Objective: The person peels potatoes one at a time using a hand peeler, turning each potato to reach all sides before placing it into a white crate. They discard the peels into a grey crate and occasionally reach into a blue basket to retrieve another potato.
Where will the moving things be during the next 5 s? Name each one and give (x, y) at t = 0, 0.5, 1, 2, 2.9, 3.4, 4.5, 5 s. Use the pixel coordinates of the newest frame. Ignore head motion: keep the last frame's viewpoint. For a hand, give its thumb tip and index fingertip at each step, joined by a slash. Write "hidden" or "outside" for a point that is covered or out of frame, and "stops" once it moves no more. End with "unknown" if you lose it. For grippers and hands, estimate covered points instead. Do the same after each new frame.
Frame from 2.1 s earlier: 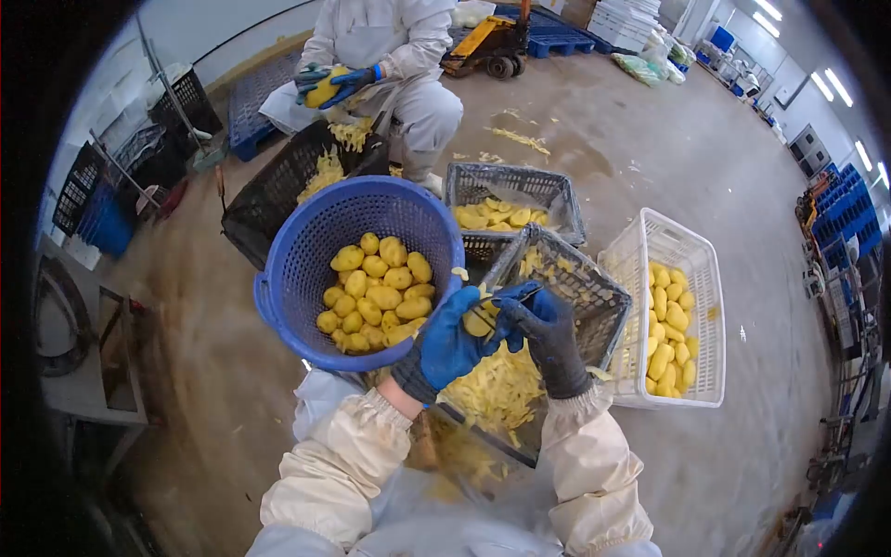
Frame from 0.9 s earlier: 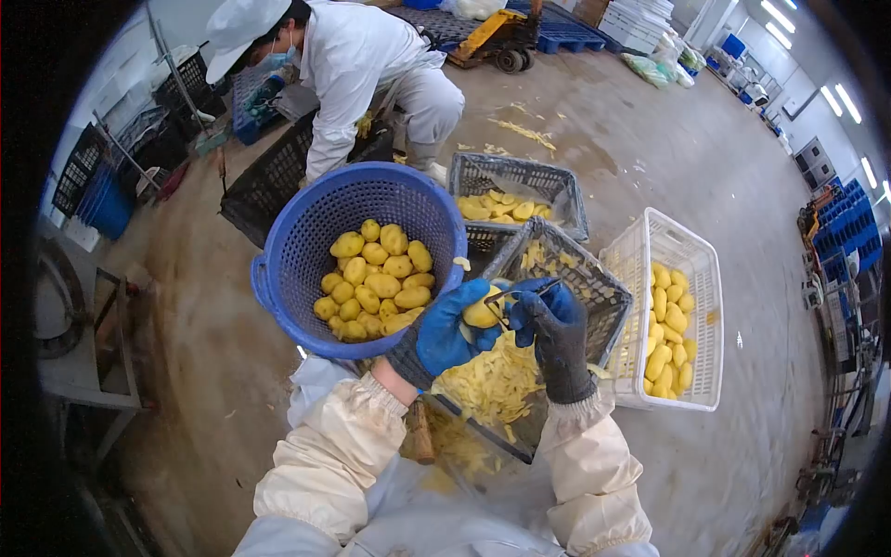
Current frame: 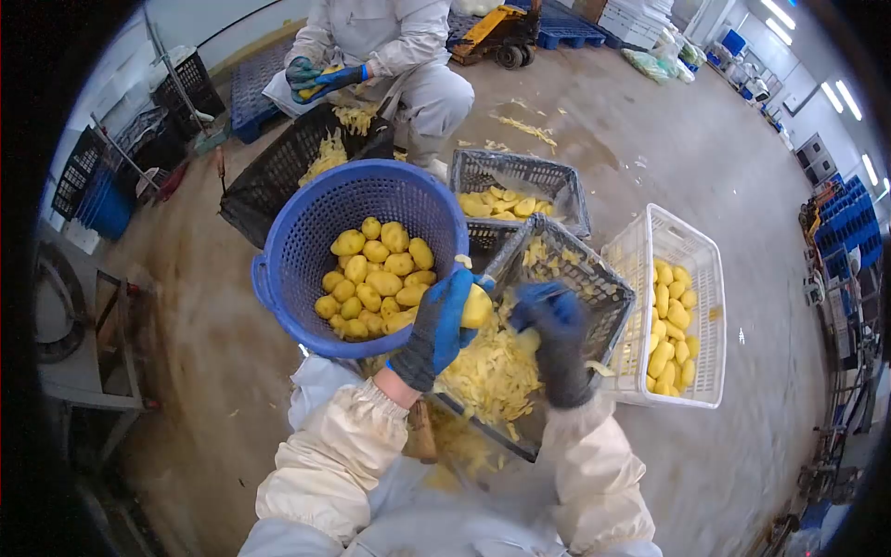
hand peeler: (521, 306) (541, 291) (491, 298) (559, 284) (492, 298) (528, 293) (475, 308) (561, 273)
left hand: (468, 278)/(487, 289) (452, 266)/(487, 273) (467, 279)/(493, 299) (496, 299)/(510, 272) (470, 278)/(488, 289) (459, 269)/(477, 281) (460, 273)/(489, 273) (478, 288)/(489, 257)
right hand: (525, 297)/(525, 298) (555, 278)/(544, 283) (509, 296)/(500, 303) (577, 274)/(566, 277) (510, 297)/(507, 301) (527, 284)/(526, 284) (489, 308)/(486, 301) (584, 269)/(576, 270)

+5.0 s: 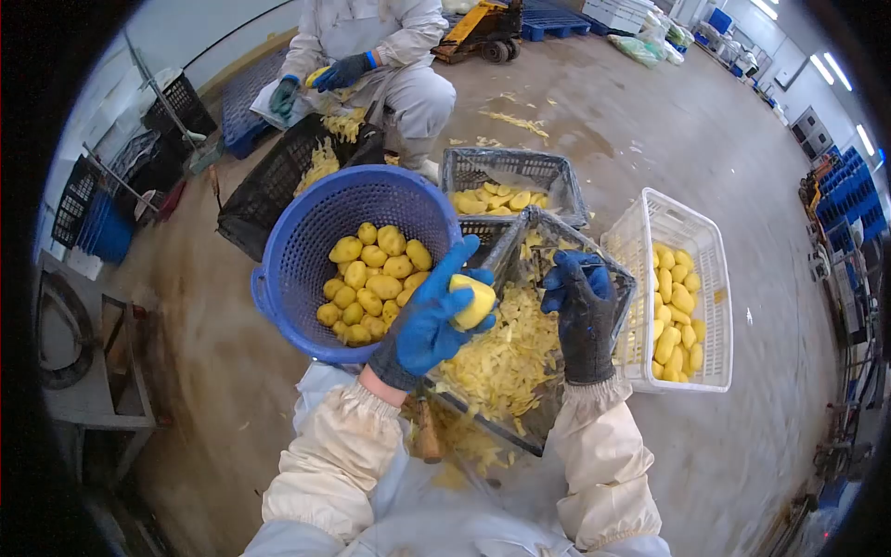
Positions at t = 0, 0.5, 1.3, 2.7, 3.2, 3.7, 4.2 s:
hand peeler: (548, 265) (576, 285) (620, 290) (507, 282) (572, 282) (514, 298) (471, 321)
oval yellow potato: hidden hidden hidden (390, 272) (478, 324) (472, 305) (469, 306)
left hand: (461, 286)/(475, 254) (463, 275)/(492, 272) (527, 384)/(535, 353) (394, 268)/(402, 266) (467, 285)/(498, 290) (460, 276)/(488, 277) (460, 276)/(489, 284)
right hand: (572, 259)/(564, 261) (595, 281)/(584, 283) (636, 284)/(623, 282) (529, 266)/(523, 271) (570, 268)/(565, 272) (523, 294)/(522, 291) (502, 302)/(500, 304)

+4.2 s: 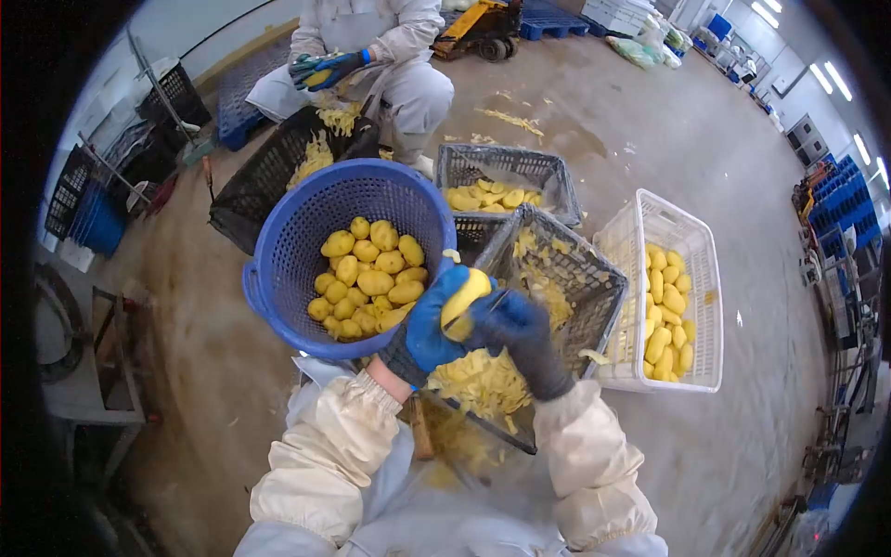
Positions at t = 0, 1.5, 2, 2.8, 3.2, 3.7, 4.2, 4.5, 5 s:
hand peeler: (468, 317) (484, 302) (544, 284) (467, 301) (521, 281) (454, 307) (506, 288) (551, 273) (507, 303)
oval yellow potato: (465, 302) (464, 311) (469, 313) (453, 294) (461, 298) (451, 286) (455, 291) (475, 316) (488, 311)
left hand: (457, 272)/(486, 281) (466, 295)/(484, 284) (455, 278)/(484, 281) (445, 269)/(469, 271) (449, 270)/(472, 270) (432, 263)/(451, 260) (444, 264)/(465, 262) (462, 275)/(496, 285) (497, 324)/(494, 269)
right hand: (499, 299)/(497, 301) (501, 299)/(501, 297) (544, 267)/(543, 268) (502, 291)/(504, 289) (518, 283)/(515, 285) (482, 300)/(484, 297) (521, 281)/(519, 282) (548, 264)/(542, 266) (549, 277)/(542, 282)

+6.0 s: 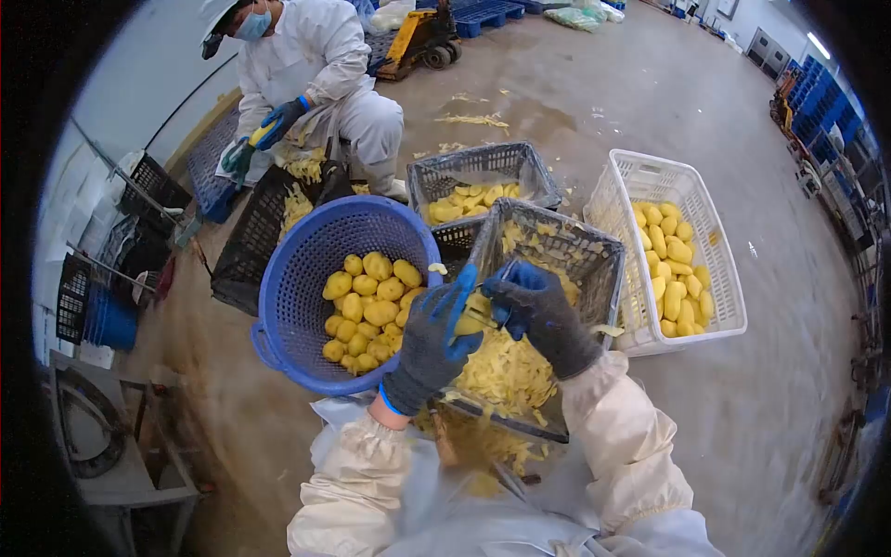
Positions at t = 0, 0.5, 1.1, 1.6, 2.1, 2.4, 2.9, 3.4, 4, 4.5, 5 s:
hand peeler: (483, 312) (498, 266) (471, 291) (437, 334) (523, 258) (542, 247) (473, 308) (590, 248) (604, 269) (518, 307) (475, 300)
oval yellow potato: (471, 315) (433, 307) (431, 309) (430, 314) (449, 327) (461, 324) (462, 319) (523, 319) (728, 274) hidden hidden
left hand: (476, 335)/(468, 273) (425, 291)/(440, 266) (409, 284)/(449, 280) (416, 286)/(454, 282) (429, 295)/(473, 293) (447, 306)/(473, 294) (435, 283)/(480, 286) (493, 283)/(517, 291) (566, 304)/(575, 287) (372, 297)/(369, 296) (414, 356)/(416, 331)
right hand: (511, 266)/(510, 276) (522, 258)/(514, 268) (480, 290)/(481, 291) (459, 317)/(463, 312) (515, 257)/(512, 258) (542, 244)/(537, 251) (504, 278)/(502, 282) (575, 250)/(571, 259) (602, 267)/(594, 272) (531, 283)/(530, 288) (487, 275)/(488, 281)

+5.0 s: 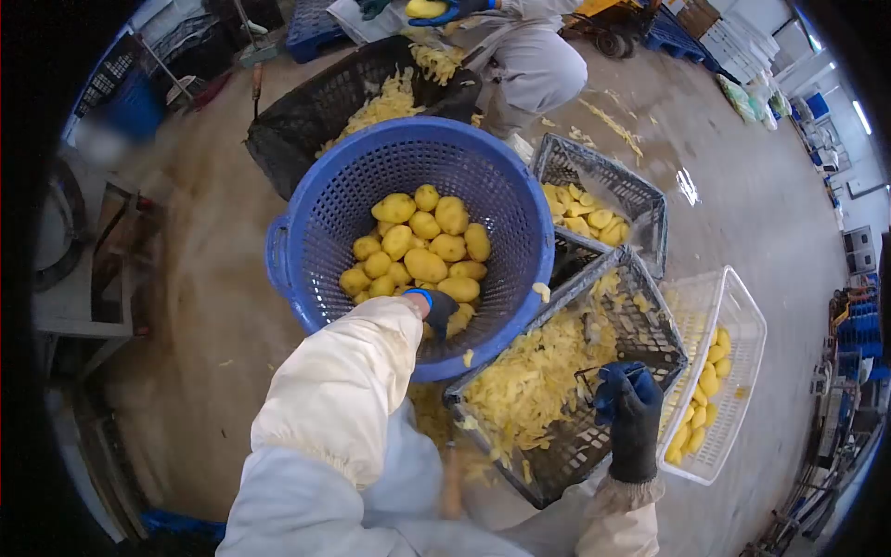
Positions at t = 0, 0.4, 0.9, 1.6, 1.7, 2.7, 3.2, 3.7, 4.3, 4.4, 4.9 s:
hand peeler: (588, 383) (609, 387) (609, 451) (613, 439) (550, 462) (661, 414) (681, 411) (597, 436) (663, 410) (656, 417) (554, 454)
long yellow potato: (454, 322) (449, 331) (621, 503) (606, 454) (605, 451) (600, 488) (595, 464) (593, 452) (596, 482) (603, 465) (597, 444)
left hand: (441, 341)/(454, 311) (467, 319)/(475, 304) (615, 416)/(624, 422) (586, 382)/(609, 390) (581, 382)/(606, 384) (593, 411)/(612, 399) (586, 402)/(594, 359) (583, 387)/(604, 374) (586, 403)/(608, 406) (585, 388)/(610, 390) (581, 373)/(604, 374)
right hand: (619, 371)/(611, 373) (638, 373)/(627, 376) (623, 454)/(622, 441) (646, 434)/(641, 424) (583, 457)/(585, 446) (661, 409)/(654, 407) (684, 405)/(679, 401) (622, 441)/(619, 426) (662, 404)/(656, 399) (655, 415)/(650, 409) (602, 445)/(594, 437)

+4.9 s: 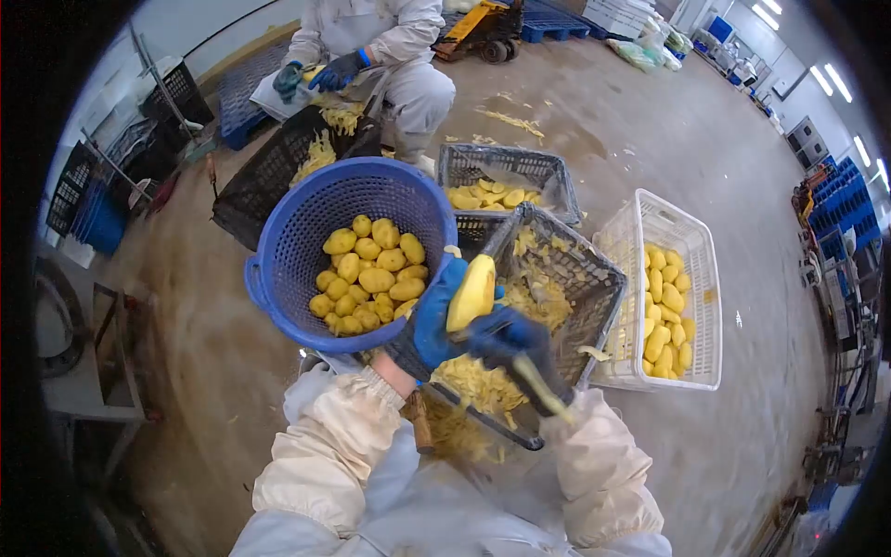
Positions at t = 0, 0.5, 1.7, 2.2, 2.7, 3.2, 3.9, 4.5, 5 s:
hand peeler: (465, 336) (496, 302) (486, 320) (501, 312) (539, 295) (529, 294) (576, 274) (504, 291) (492, 281)
long yellow potato: (472, 295) (475, 312) (476, 314) (494, 314) (491, 312) (496, 311) (489, 312) (468, 279) (465, 272)
left hand: (462, 268)/(492, 271) (467, 279)/(496, 284) (471, 283)/(497, 286) (508, 342)/(501, 279) (495, 334)/(502, 270) (506, 343)/(497, 268) (498, 338)/(492, 270) (457, 261)/(468, 256) (449, 253)/(461, 253)
right hand: (499, 315)/(496, 316) (516, 299)/(514, 302) (505, 313)/(503, 315) (535, 292)/(533, 296) (568, 273)/(558, 281) (557, 277)/(552, 285) (574, 267)/(571, 273) (522, 283)/(519, 282) (516, 281)/(519, 275)

